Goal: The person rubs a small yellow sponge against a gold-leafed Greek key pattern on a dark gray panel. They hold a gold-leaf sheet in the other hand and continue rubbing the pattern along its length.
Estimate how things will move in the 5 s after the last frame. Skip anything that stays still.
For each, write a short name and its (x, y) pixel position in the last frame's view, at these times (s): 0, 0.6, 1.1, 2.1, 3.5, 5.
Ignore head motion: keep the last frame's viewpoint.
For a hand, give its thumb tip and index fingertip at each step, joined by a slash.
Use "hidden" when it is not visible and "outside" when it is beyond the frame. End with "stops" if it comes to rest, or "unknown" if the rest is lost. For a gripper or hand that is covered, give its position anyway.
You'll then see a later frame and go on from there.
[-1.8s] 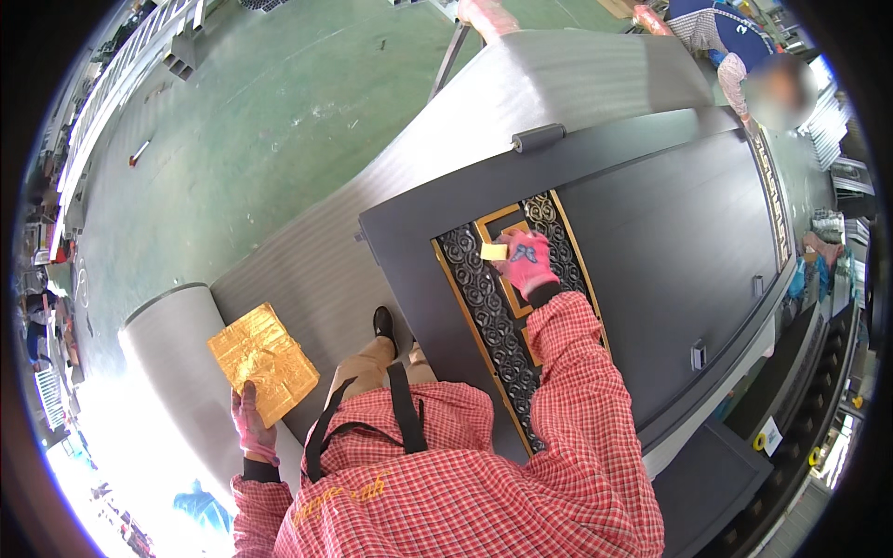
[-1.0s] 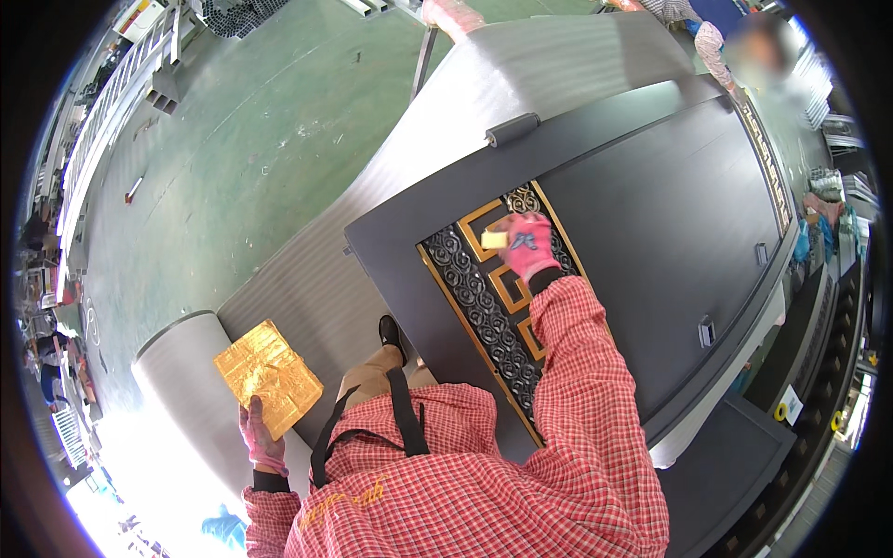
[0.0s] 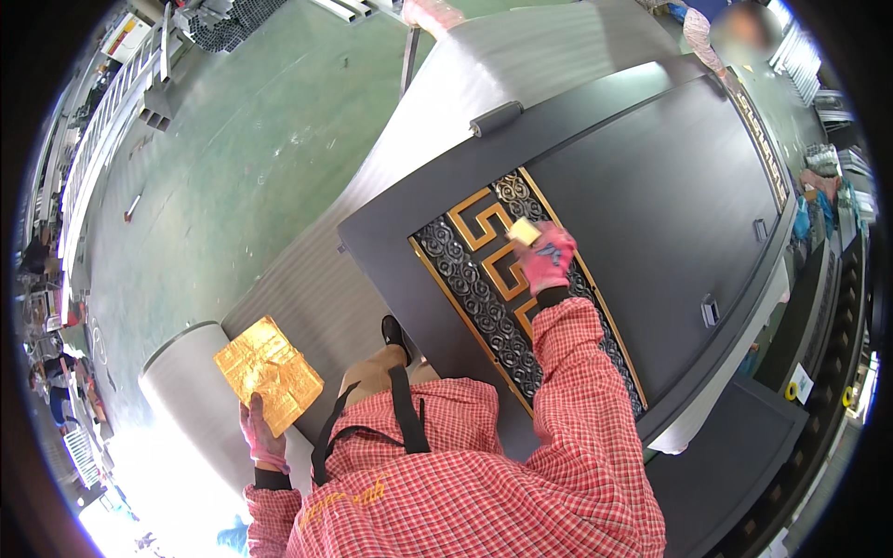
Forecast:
small yellow sponge: (523, 232) (510, 299) (509, 305) (563, 288) (580, 347) (545, 328)
gold-coated square sheet: (268, 374) (271, 375) (277, 376) (275, 370) (303, 396) (325, 440)
left hand: (253, 395)/(250, 384) (256, 395)/(252, 384) (260, 395)/(257, 386) (259, 390)/(255, 378) (285, 412)/(282, 397) (313, 462)/(306, 448)
right hand: (517, 244)/(529, 229) (516, 304)/(515, 292) (513, 302)/(510, 292) (556, 299)/(562, 286) (563, 350)/(576, 337) (542, 332)/(548, 321)

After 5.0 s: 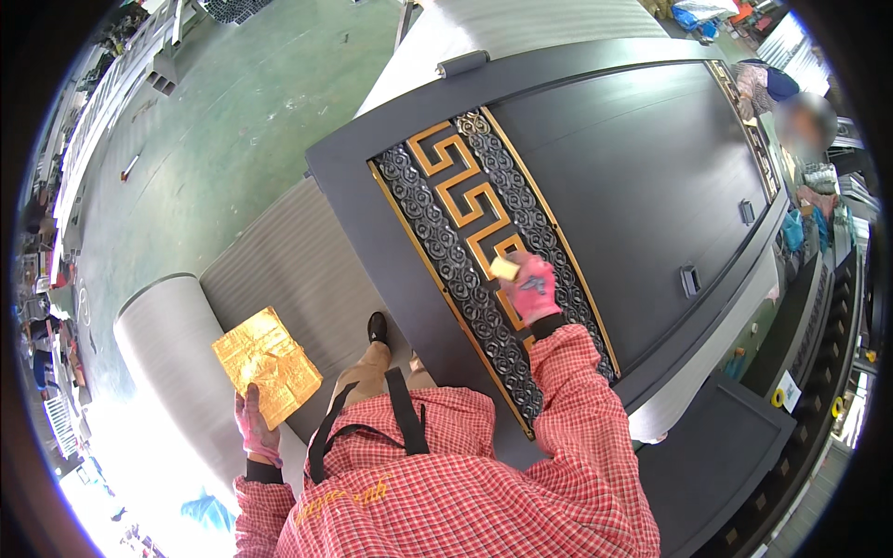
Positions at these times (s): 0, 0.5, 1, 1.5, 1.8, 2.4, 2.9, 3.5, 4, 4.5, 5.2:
small yellow sponge: (505, 269) (517, 267) (518, 240) (542, 271) (541, 276) (544, 266) (528, 325) (580, 326) (535, 305) (539, 311) (553, 276)
gold-coated square sheet: (266, 365) (265, 364) (266, 366) (267, 368) (267, 368) (269, 368) (269, 376) (281, 369) (287, 399) (304, 419) (310, 427)
right hand: (502, 273)/(508, 262) (517, 273)/(516, 261) (520, 242)/(523, 231) (540, 274)/(538, 263) (538, 283)/(541, 270) (534, 272)/(543, 267) (529, 325)/(523, 312) (565, 327)/(577, 316) (532, 311)/(540, 302) (536, 316)/(541, 301) (550, 278)/(551, 267)

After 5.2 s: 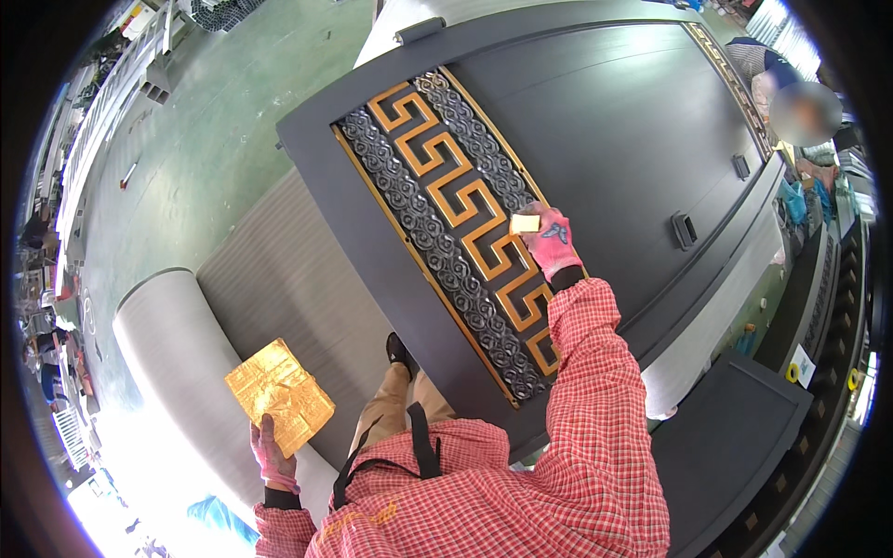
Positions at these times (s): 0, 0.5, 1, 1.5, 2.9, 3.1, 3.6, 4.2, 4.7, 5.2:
small yellow sponge: (525, 223) (537, 247) (517, 279) (522, 272) (530, 315) (549, 285) (531, 306) (538, 279) (561, 312) (553, 322)
gold-coated square sheet: (279, 396) (284, 393) (287, 392) (290, 397) (324, 449) (331, 455) (340, 460) (345, 465) (348, 467) (352, 470)
left hand: (265, 416)/(262, 405) (269, 414)/(265, 402) (271, 413)/(267, 400) (275, 416)/(271, 404) (314, 470)/(308, 457) (322, 474)/(314, 462) (331, 480)/(323, 468) (337, 486)/(328, 474) (340, 488)/(332, 477) (345, 490)/(337, 479)
right hand: (523, 227)/(521, 214) (538, 253)/(535, 238) (518, 284)/(521, 274) (520, 280)/(520, 266) (531, 316)/(534, 306) (546, 287)/(547, 278) (537, 306)/(529, 295) (538, 286)/(545, 275) (564, 311)/(558, 303) (548, 328)/(552, 321)

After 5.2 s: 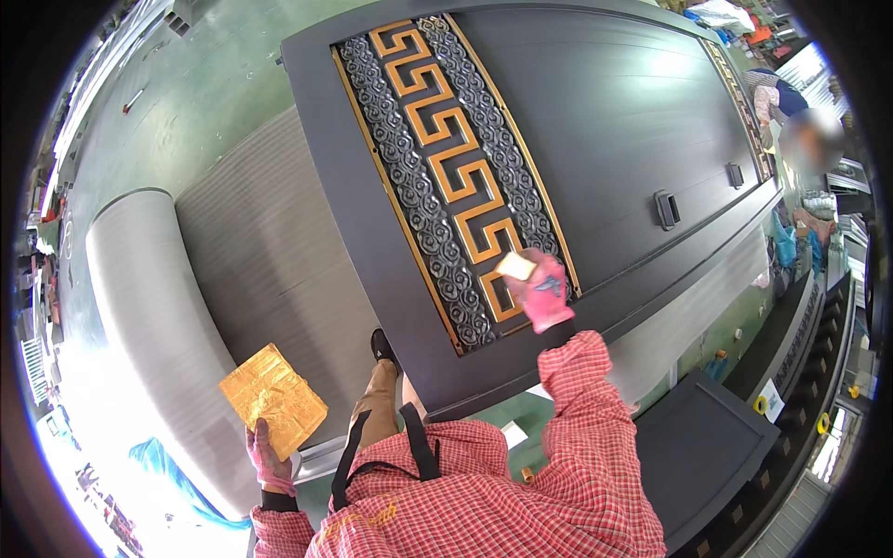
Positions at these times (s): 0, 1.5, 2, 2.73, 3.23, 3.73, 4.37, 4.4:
small yellow sponge: (516, 266) (550, 293) (515, 309) (521, 300) (543, 260) (543, 290) (624, 398) (627, 411)
gold-coated square sheet: (274, 400) (291, 450) (317, 453) (325, 456) (323, 459) (325, 457) (346, 442) (351, 441)
left hand: (261, 421)/(256, 409) (283, 471)/(278, 458) (308, 476)/(301, 464) (317, 480)/(308, 468) (316, 480)/(309, 469) (319, 479)/(311, 468) (329, 472)/(322, 447) (332, 472)/(326, 446)
right hand: (510, 273)/(515, 265) (535, 300)/(542, 288) (516, 309)/(520, 300) (523, 298)/(520, 288) (535, 274)/(542, 264) (545, 287)/(538, 277) (621, 411)/(613, 382) (627, 427)/(616, 394)

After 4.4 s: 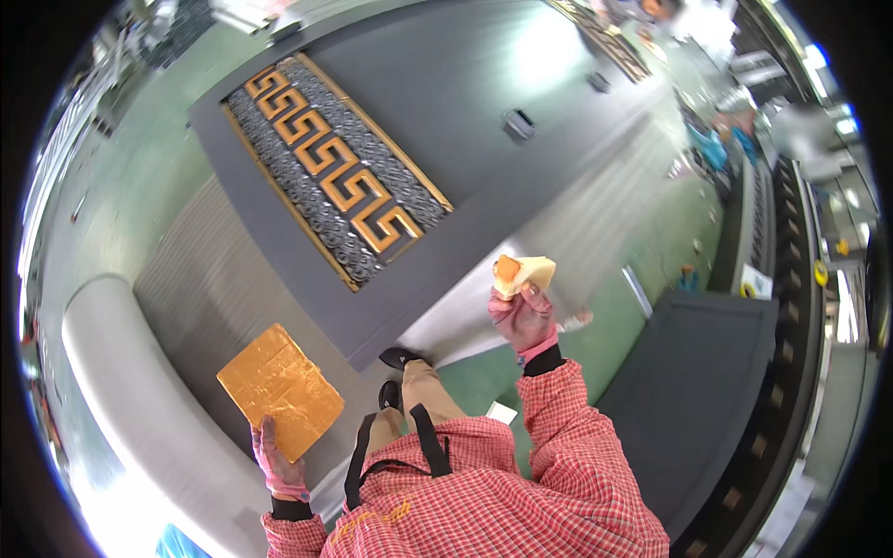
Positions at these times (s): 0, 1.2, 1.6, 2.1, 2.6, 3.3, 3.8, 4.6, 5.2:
gold-coated square sheet: (280, 391) (600, 437) (606, 413) (566, 417) (552, 419) (551, 436) stops
small cup of gold paint: hidden (542, 462) (542, 462) (542, 462) (531, 461) (573, 453) (572, 446) (572, 448) (557, 461)
left hand: (265, 421)/(262, 404) (603, 432)/(591, 424) (607, 404)/(601, 401) (566, 410)/(562, 408) (551, 412)/(548, 410) (549, 429)/(546, 429) stops
right hand: (528, 286)/(505, 263) (593, 462)/(592, 446) (547, 472)/(548, 466) (508, 466)/(515, 479) (518, 455)/(521, 463) (549, 458)/(569, 459) (551, 455)/(568, 452) (551, 456)/(570, 454) (535, 463)/(551, 465)

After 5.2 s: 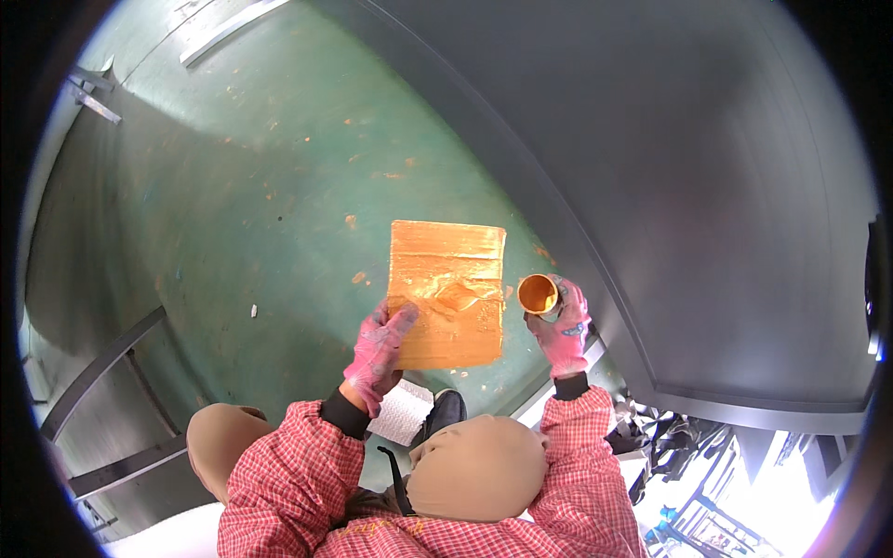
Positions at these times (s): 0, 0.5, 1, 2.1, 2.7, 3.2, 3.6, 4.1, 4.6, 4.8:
gold-coated square sheet: (445, 294) (434, 278) (394, 281) hidden hidden hidden hidden hidden hidden hidden
left hand: (412, 308)/(415, 295) (396, 297)/(402, 284) (329, 326)/(355, 305) unknown
right hand: (528, 319)/(551, 280) (524, 316)/(554, 307) (483, 323)/(463, 309) unknown

